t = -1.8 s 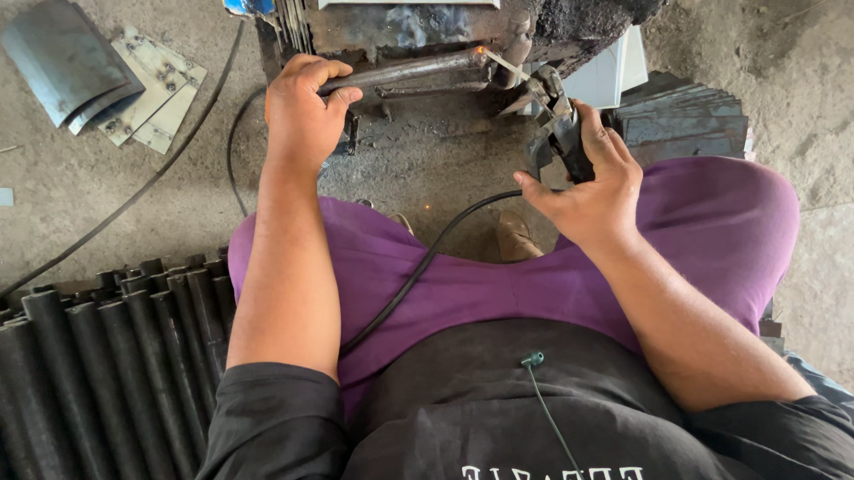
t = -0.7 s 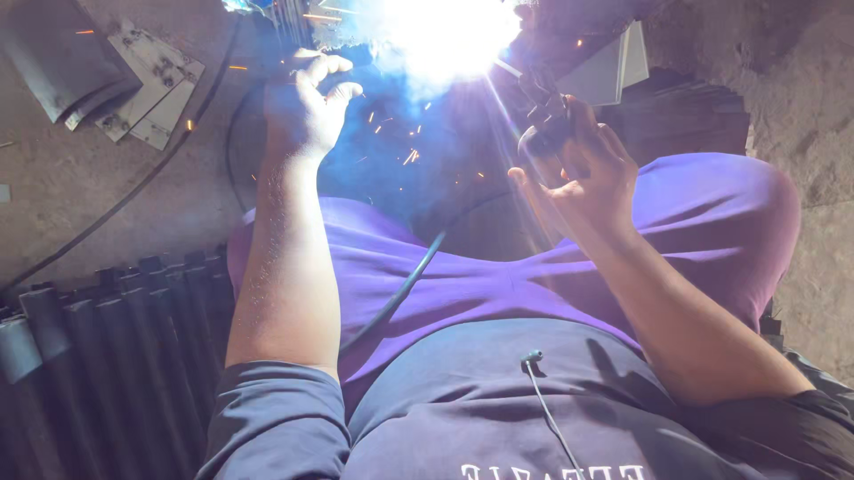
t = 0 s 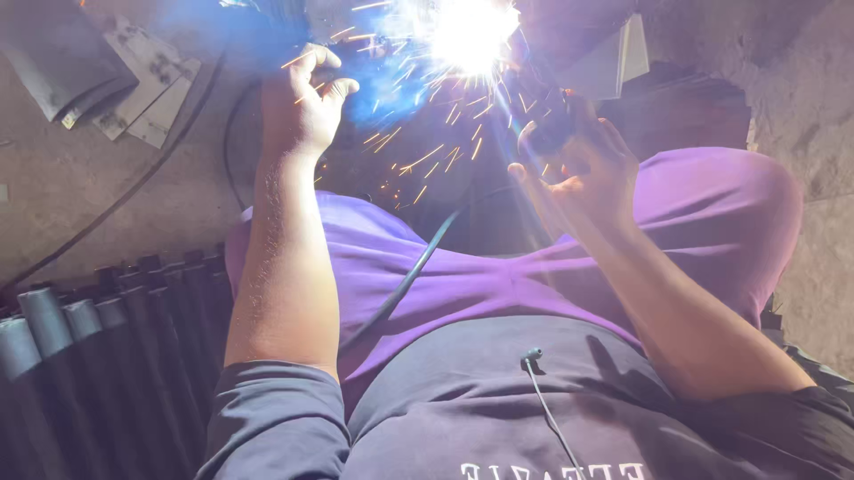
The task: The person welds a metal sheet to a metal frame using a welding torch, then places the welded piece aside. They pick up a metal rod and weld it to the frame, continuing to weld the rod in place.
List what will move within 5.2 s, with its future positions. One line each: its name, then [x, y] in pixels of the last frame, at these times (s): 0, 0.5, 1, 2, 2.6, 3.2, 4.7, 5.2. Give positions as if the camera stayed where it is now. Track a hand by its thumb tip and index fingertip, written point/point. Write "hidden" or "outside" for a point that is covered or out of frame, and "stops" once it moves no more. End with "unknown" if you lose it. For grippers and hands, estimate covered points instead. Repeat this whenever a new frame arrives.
left hand: [353, 81]/[334, 66] [352, 79]/[328, 62] [352, 80]/[328, 63] [351, 79]/[334, 66] [349, 79]/[332, 63] [345, 76]/[331, 60] [340, 69]/[334, 57] [345, 69]/[335, 57]
right hand: [517, 164]/[567, 90] [520, 163]/[571, 86] [520, 161]/[572, 88] [514, 161]/[526, 115] [508, 160]/[557, 86] [510, 157]/[562, 82] [512, 148]/[562, 68] [506, 148]/[554, 71]

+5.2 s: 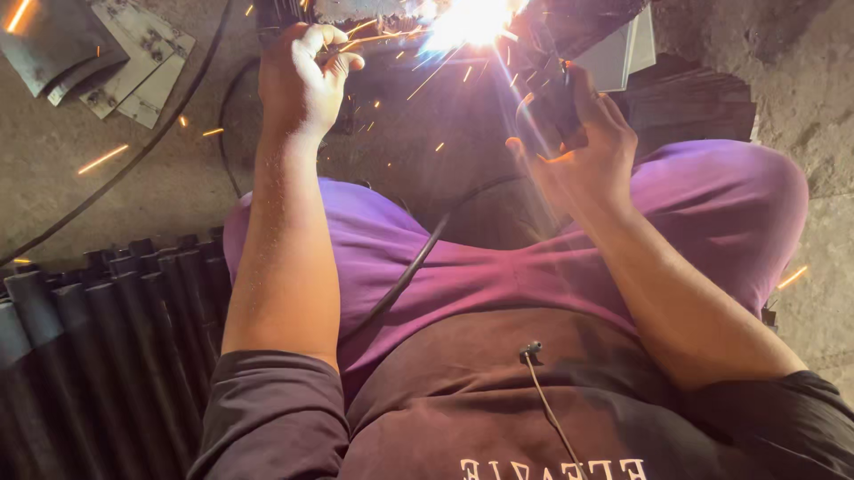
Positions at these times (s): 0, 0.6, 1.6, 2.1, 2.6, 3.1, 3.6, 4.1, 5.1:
right hand: [515, 139]/[568, 61] [511, 141]/[563, 61] [515, 139]/[578, 59] [514, 140]/[572, 59] [515, 137]/[569, 59] [509, 140]/[563, 59] [507, 137]/[562, 59] [504, 141]/[551, 65] [508, 127]/[563, 54]

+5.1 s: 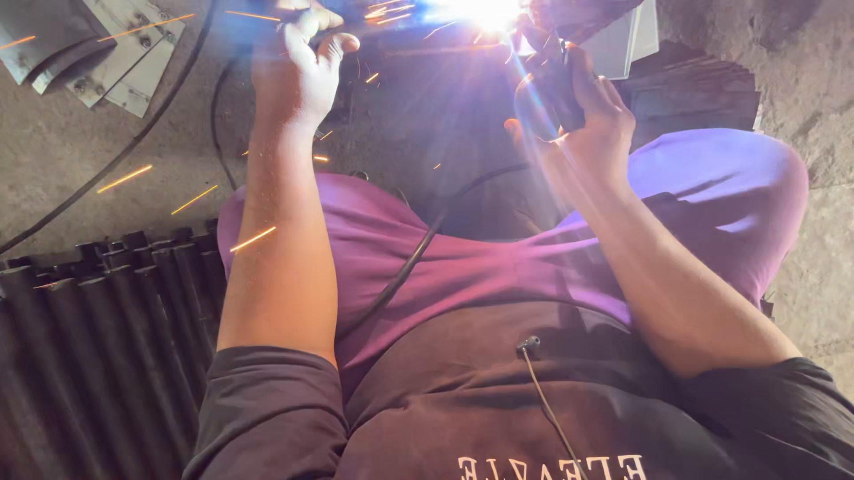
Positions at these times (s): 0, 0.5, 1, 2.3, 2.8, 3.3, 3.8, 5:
metal rod with cylindrical end piece: [411, 23] [410, 22] [420, 22] [370, 132] [441, 103] [413, 45] [418, 48] [419, 38]
welding electrode holder with black cable: [551, 76] [558, 73] [621, 58] [702, 95] [773, 77] [685, 78] [582, 72] [558, 60]
left hand: [350, 32]/[333, 24] [346, 35]/[335, 26] [364, 46]/[341, 23] [372, 103]/[356, 103] [401, 72]/[396, 73] [317, 28]/[326, 40] [327, 40]/[332, 47] [340, 29]/[341, 44]
right hand: [512, 117]/[569, 42] [513, 120]/[576, 37] [556, 100]/[613, 38] [640, 112]/[685, 69] [746, 82]/[789, 37] [631, 114]/[670, 71] [537, 126]/[610, 43] [523, 112]/[582, 33]

